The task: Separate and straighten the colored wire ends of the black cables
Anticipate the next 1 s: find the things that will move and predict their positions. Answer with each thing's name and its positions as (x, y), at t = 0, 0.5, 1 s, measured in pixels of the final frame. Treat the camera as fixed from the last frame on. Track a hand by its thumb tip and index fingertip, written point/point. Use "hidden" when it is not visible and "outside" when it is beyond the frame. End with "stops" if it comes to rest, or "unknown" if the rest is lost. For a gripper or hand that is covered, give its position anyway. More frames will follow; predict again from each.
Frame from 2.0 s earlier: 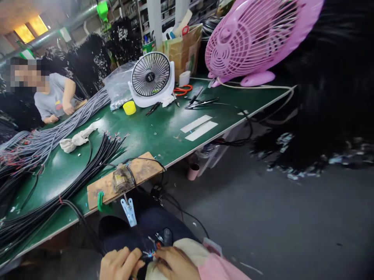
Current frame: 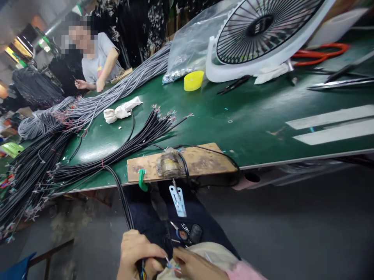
left hand: (162, 264)/(164, 253) (172, 253)/(172, 247) (168, 238)/(169, 234)
right hand: outside/(172, 279) (203, 261)/(208, 274) (160, 223)/(162, 231)

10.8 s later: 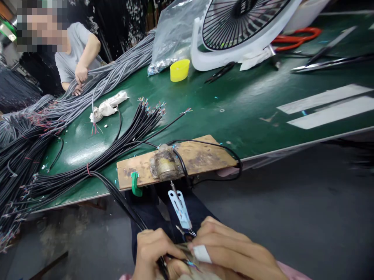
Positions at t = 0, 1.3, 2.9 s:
left hand: (192, 271)/(185, 260) (191, 270)/(185, 261) (191, 253)/(188, 248)
right hand: (200, 262)/(196, 261) (202, 254)/(199, 258) (205, 232)/(203, 235)

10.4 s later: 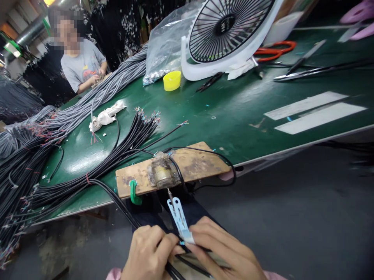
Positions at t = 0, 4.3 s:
left hand: (177, 245)/(177, 238) (196, 258)/(191, 249)
right hand: (188, 238)/(189, 247) (187, 237)/(189, 239)

